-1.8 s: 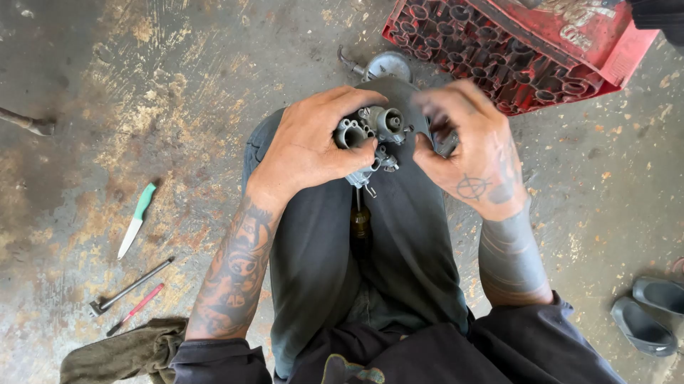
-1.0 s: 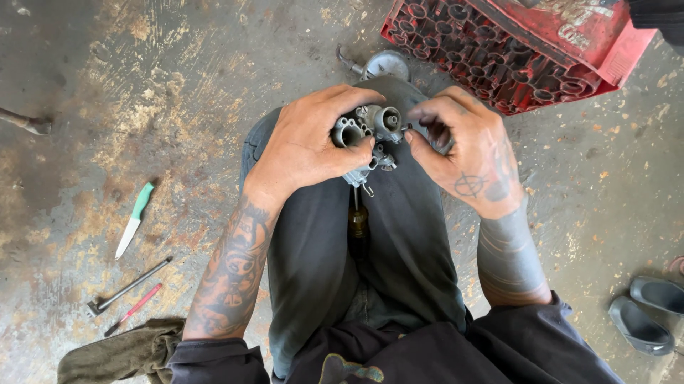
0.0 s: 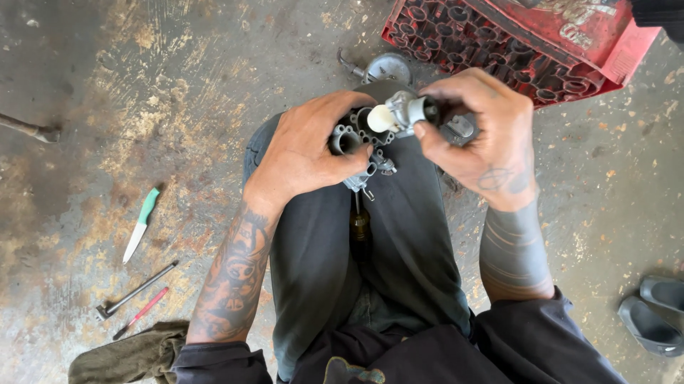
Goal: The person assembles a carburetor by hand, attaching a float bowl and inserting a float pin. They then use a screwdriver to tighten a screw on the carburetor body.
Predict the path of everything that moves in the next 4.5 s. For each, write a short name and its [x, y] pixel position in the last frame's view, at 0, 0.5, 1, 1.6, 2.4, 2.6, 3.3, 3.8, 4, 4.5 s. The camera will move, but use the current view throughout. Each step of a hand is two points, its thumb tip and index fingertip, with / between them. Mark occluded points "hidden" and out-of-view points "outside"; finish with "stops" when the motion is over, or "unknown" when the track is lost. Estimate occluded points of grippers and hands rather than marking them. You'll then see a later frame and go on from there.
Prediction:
carburetor cover with white float: [400, 113] [439, 114] [419, 117] [413, 124] [413, 125] [395, 118] [383, 97] [384, 105] [375, 93] outside
thin metal screw: hidden hidden hidden hidden hidden hidden [417, 128] [437, 130] [493, 91] hidden
left hand: [364, 155]/[370, 104] [366, 160]/[373, 106] [412, 158]/[398, 79] [417, 161]/[406, 88] [414, 159]/[408, 94] [399, 151]/[388, 78] [385, 127]/[368, 65] [379, 137]/[377, 67] [374, 133]/[370, 46] outside
right hand: [417, 123]/[423, 94] [458, 119]/[463, 88] [442, 128]/[446, 95] [450, 147]/[450, 92] [433, 112]/[438, 82] [462, 104]/[462, 84] [403, 128]/[440, 101] [448, 134]/[462, 120] [510, 89]/[526, 77] [434, 82]/[434, 79]

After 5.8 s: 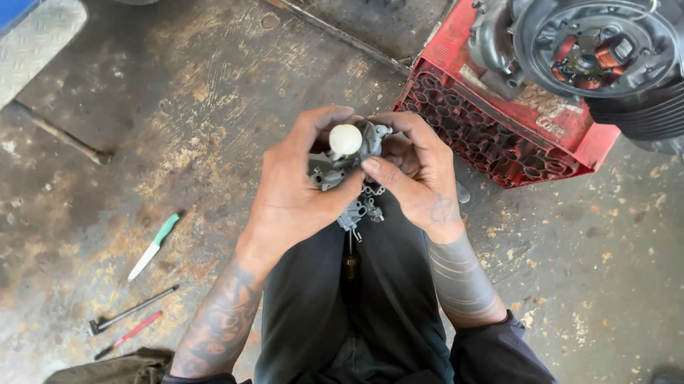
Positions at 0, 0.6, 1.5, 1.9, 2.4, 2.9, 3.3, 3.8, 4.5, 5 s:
carburetor cover with white float: [353, 144] [302, 148] [273, 152] [269, 153] [272, 154] [271, 155] [270, 157] [271, 158] [275, 161] [279, 161]
left hand: [356, 176]/[345, 112] [290, 172]/[292, 145] [244, 163]/[262, 156] [242, 166]/[256, 159] [245, 166]/[260, 158] [245, 167]/[260, 159] [244, 168]/[259, 160] [245, 169]/[261, 163] [250, 173]/[267, 163] [253, 172]/[271, 161]
right hand: [366, 168]/[373, 123] [350, 162]/[346, 131] [311, 168]/[321, 165] [305, 167]/[331, 168] [309, 166]/[334, 170] [304, 169]/[331, 170] [307, 163]/[317, 165] [303, 167]/[324, 164] [310, 163]/[323, 167] [305, 161]/[319, 167]

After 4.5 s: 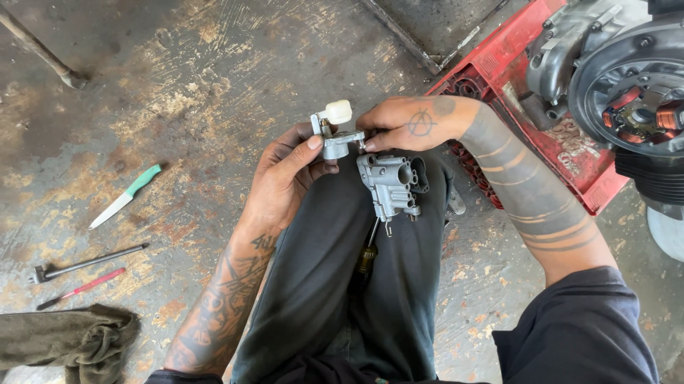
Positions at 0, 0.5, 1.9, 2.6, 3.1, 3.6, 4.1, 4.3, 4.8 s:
carburetor cover with white float: [336, 133] [339, 134] [350, 142] [351, 143] [351, 144] [351, 146] [415, 125] [423, 129] [418, 153]
screw with coil spring: hidden hidden hidden hidden hidden hidden [461, 134] [475, 157] [424, 177]
left hand: [315, 141]/[333, 134] [317, 140]/[335, 132] [333, 147]/[344, 136] [331, 147]/[345, 136] [331, 151]/[343, 139] [333, 153]/[341, 142] [402, 143]/[401, 127] [415, 146]/[409, 129] [410, 161]/[409, 137]
right hand: [368, 144]/[374, 151] [363, 141]/[370, 150] [363, 136]/[364, 148] [367, 129]/[364, 139] [372, 146]/[361, 149] [372, 136]/[364, 138] [477, 139]/[479, 129] [488, 165]/[492, 155] [425, 200]/[433, 188]

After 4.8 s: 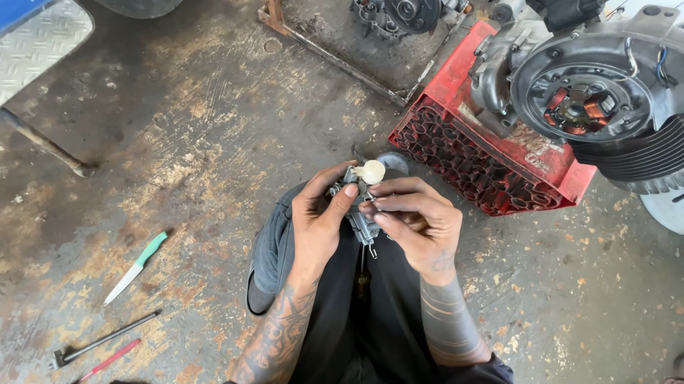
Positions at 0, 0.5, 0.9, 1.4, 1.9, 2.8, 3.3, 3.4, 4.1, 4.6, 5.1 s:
carburetor cover with white float: [363, 177] [336, 193] [328, 198] [329, 181] [340, 186] [346, 196] [352, 196] [352, 195] [352, 190] stops
screw with coil spring: [370, 196] [408, 201] [367, 197] [371, 204] hidden hidden [408, 228] [409, 226] [409, 226] hidden hidden
left hand: [357, 185]/[354, 165] [317, 185]/[337, 165] [292, 195]/[327, 171] [322, 202]/[319, 167] [360, 204]/[331, 169] [360, 214]/[329, 180] [364, 217]/[339, 181] [363, 216]/[338, 180] [365, 210]/[337, 177] [364, 207]/[337, 175] [369, 203]/[339, 176]
right hand: [375, 216]/[379, 204] [414, 213]/[416, 204] [374, 211]/[377, 201] [378, 214]/[379, 204] [401, 219]/[404, 219] [366, 217]/[373, 207] [371, 210]/[384, 206] [370, 210]/[385, 197] [373, 202]/[383, 200] [380, 202]/[370, 203] [376, 195]/[388, 192]

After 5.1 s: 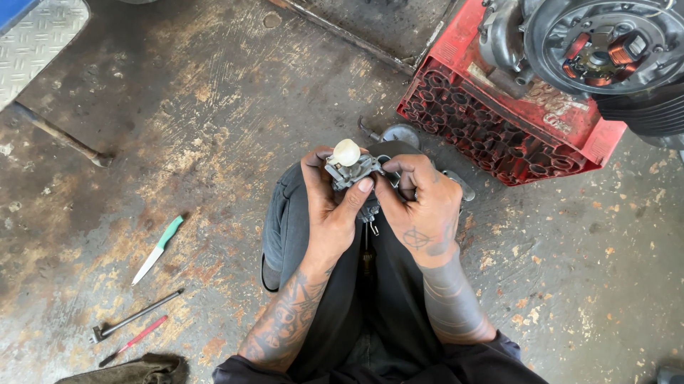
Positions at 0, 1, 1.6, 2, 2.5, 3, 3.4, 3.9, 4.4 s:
carburetor cover with white float: [352, 165] [336, 164] [400, 110] [402, 106] [351, 114] [295, 145] [280, 156] [296, 148] [298, 145]
left hand: [369, 181]/[337, 154] [350, 176]/[326, 148] [397, 117]/[407, 99] [396, 109]/[407, 94] [336, 117]/[356, 99] [266, 156]/[302, 140] [286, 180]/[266, 146] [299, 171]/[287, 146] [303, 172]/[291, 149]
right hand: [378, 172]/[389, 168] [420, 149]/[428, 146] [425, 173]/[428, 176] [437, 174]/[434, 173] [443, 149]/[444, 144] [368, 160]/[373, 155] [345, 160]/[341, 155] [354, 168]/[351, 159] [333, 187]/[329, 172]

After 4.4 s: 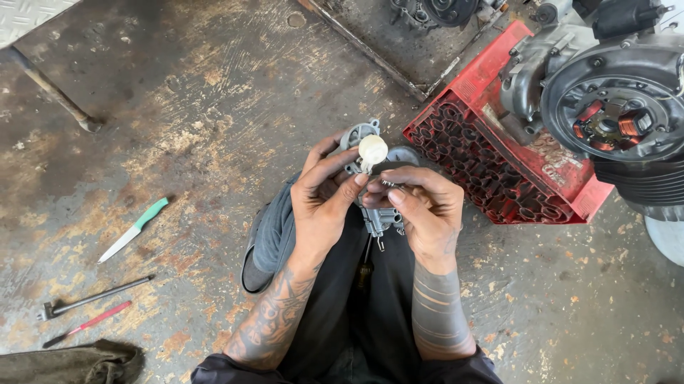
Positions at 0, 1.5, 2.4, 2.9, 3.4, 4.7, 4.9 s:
carburetor cover with white float: [366, 148] [350, 166] [353, 173] [351, 168] [355, 166] [337, 155] [324, 149]
screw with coil spring: [390, 185] [381, 190] [383, 187] [382, 187] [407, 187] hidden hidden
left hand: [365, 175]/[357, 151] [365, 179]/[340, 147] [374, 185]/[339, 161] [371, 182]/[341, 155] [336, 167]/[365, 146] [329, 166]/[328, 136] [316, 161]/[315, 131]
right hand: [393, 195]/[388, 179] [376, 207]/[386, 186] [377, 204]/[392, 187] [380, 202]/[391, 187] [415, 195]/[414, 180] [427, 180]/[420, 176] [418, 181]/[414, 185]

